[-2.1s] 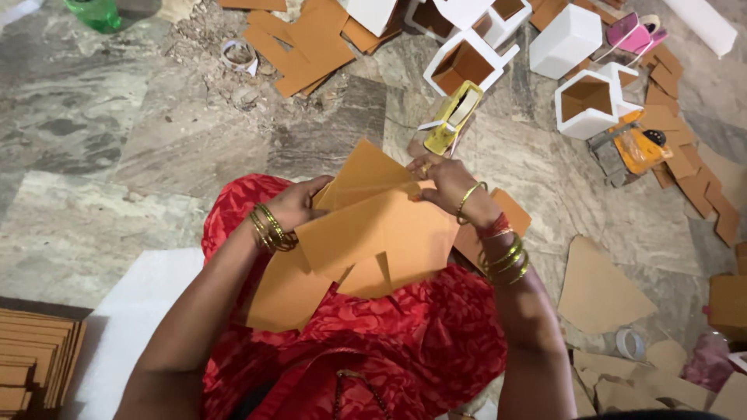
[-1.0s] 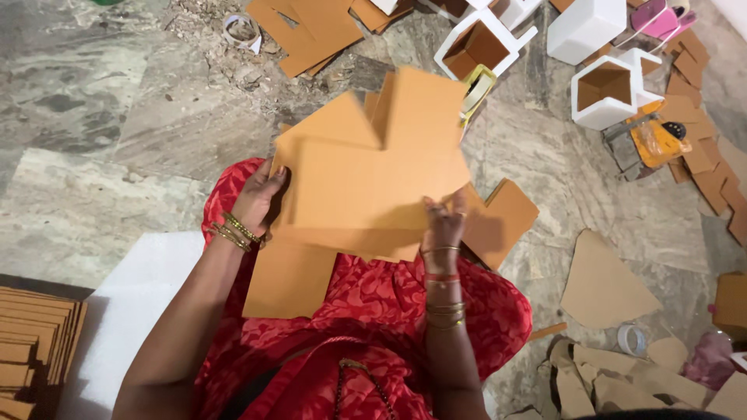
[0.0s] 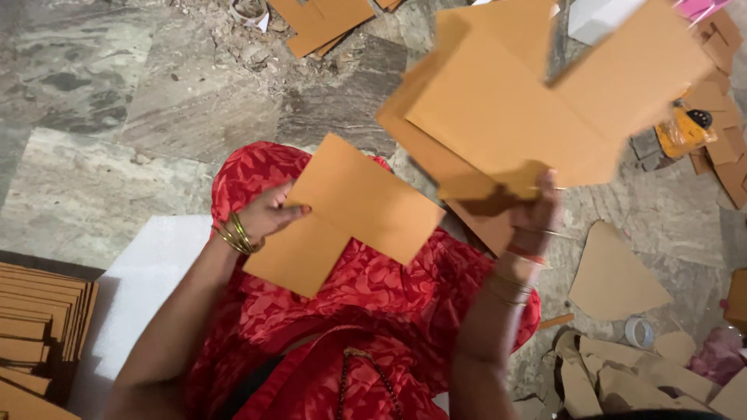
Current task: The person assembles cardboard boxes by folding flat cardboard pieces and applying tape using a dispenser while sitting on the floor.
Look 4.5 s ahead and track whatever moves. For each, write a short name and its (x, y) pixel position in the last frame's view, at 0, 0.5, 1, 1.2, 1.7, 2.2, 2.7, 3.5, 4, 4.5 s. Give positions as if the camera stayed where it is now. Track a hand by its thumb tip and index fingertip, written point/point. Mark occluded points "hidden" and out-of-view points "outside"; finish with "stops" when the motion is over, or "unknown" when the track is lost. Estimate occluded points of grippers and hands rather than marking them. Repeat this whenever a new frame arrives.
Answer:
stack of L-shaped cardboard pieces: (525, 123) (370, 290) (379, 206) (414, 181) (425, 153) (393, 212) (376, 189) (394, 172) (558, 161) (522, 222)
left hand: (308, 211)/(316, 190) (342, 174)/(363, 162) (318, 189)/(333, 179) (327, 224)/(349, 201) (354, 209)/(330, 170) (351, 232)/(346, 194) (334, 211)/(330, 166) (346, 195)/(322, 157) (414, 176)/(399, 129) (347, 179)/(353, 149)
right hand: (559, 171)/(546, 165) (421, 190)/(417, 125) (407, 184)/(410, 158) (448, 170)/(455, 151) (437, 202)/(416, 195) (391, 235)/(402, 223) (348, 218)/(364, 196) (350, 216)/(374, 190) (446, 215)/(445, 207) (531, 275)/(528, 251)

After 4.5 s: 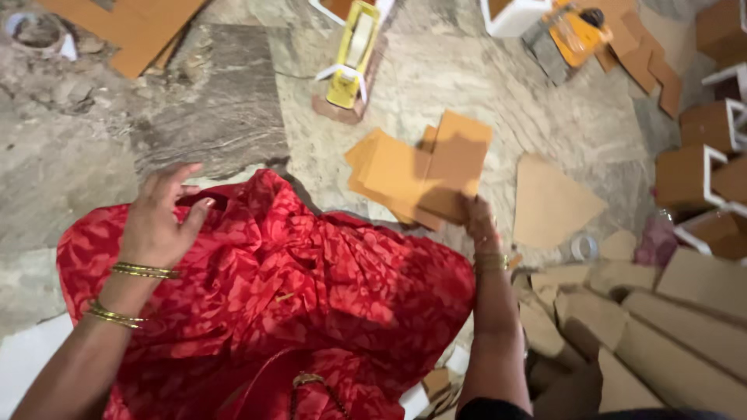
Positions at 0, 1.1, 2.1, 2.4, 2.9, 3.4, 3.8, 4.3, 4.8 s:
stack of L-shaped cardboard pieces: (430, 175) outside stops
left hand: (212, 203)/(202, 167) (89, 305)/(67, 295) outside outside outside outside outside outside outside
right hand: (468, 212)/(458, 190) (298, 180)/(297, 173) (292, 157)/(295, 155) (290, 159)/(294, 159) (295, 155)/(298, 156) (291, 158)/(291, 156) (288, 154)/(291, 154) (290, 153)/(296, 153) (287, 158)/(290, 160)

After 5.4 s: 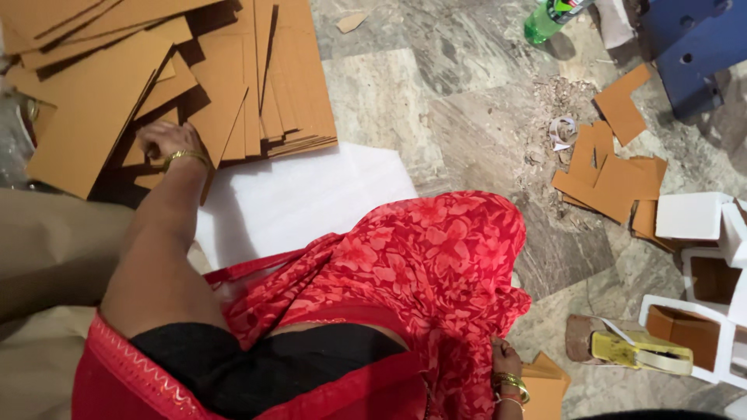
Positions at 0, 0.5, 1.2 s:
large brown cardboard sheets: (219, 111) (249, 127) (393, 144)
left hand: (186, 142)/(171, 127) (341, 196)/(338, 189) (512, 215)/(507, 201)
right hand: (491, 330)/(491, 332) (496, 324)/(502, 321) (446, 232)/(465, 220)

